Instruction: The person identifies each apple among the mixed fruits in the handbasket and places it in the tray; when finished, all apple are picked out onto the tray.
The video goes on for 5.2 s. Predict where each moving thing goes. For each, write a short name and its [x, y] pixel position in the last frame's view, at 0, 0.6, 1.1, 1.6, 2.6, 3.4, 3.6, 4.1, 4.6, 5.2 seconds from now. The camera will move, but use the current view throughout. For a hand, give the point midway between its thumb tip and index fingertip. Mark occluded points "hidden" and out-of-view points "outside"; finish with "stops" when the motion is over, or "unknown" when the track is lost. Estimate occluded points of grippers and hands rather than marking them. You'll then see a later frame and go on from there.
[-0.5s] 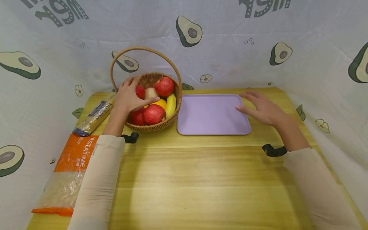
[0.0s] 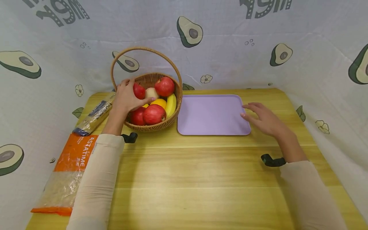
red apple: [138, 91] [138, 91] [139, 90] [140, 88] [145, 91] [177, 97] [189, 98] [207, 101] [204, 97] [202, 98]
left hand: [150, 86] [145, 87] [147, 88] [145, 86] [152, 88] [183, 97] [196, 97] [214, 100] [212, 96] [209, 96]
right hand: [250, 111] [254, 119] [252, 119] [252, 119] [252, 119] [255, 118] stops

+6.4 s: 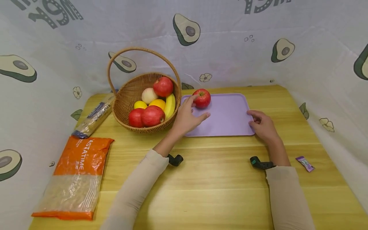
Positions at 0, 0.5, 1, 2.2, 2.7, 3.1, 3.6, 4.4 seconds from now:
left hand: [211, 104] [201, 104] [179, 90] [169, 82] [167, 81] [168, 82] [167, 87] [170, 89]

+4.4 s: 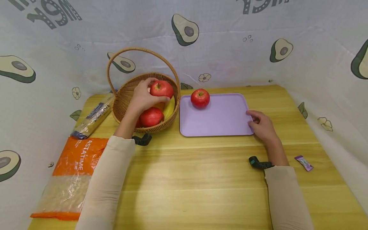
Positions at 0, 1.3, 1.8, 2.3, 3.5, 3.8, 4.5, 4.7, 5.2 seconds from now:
red apple: [162, 91] [181, 98] [201, 102] [213, 101] [225, 98] stops
left hand: [168, 89] [188, 95] [208, 100] [221, 100] [232, 96] [232, 98] [225, 107] [219, 105] [201, 104]

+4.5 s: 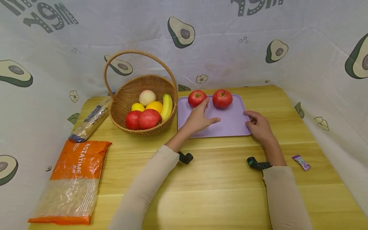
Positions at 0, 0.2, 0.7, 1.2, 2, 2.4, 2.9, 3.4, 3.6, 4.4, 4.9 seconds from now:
red apple: [149, 119] [149, 119] [149, 119] [149, 119] [149, 119] [149, 119] [149, 119] [150, 120] [150, 119] [146, 107] [145, 109]
left hand: [222, 107] [216, 106] [198, 106] [172, 109] [156, 110] [156, 111] [157, 114] [158, 116] [160, 116] [155, 103] [157, 107]

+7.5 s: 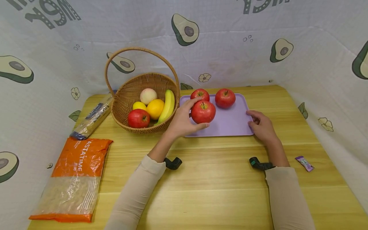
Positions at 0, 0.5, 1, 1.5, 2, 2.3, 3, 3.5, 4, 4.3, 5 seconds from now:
left hand: [213, 111] [211, 114] [210, 116] [209, 117] [206, 117] [196, 113] [159, 107] [153, 108] [151, 113] [152, 115] [152, 120]

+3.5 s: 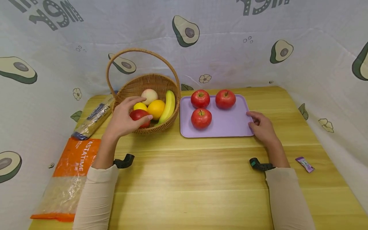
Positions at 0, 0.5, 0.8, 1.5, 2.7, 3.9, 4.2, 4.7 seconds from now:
red apple: [140, 118] [139, 118] [140, 118] [141, 118] [140, 110] [162, 106] [173, 106] [191, 104]
left hand: [154, 108] [151, 113] [153, 116] [153, 120] [152, 108] [172, 101] [183, 101] [200, 100]

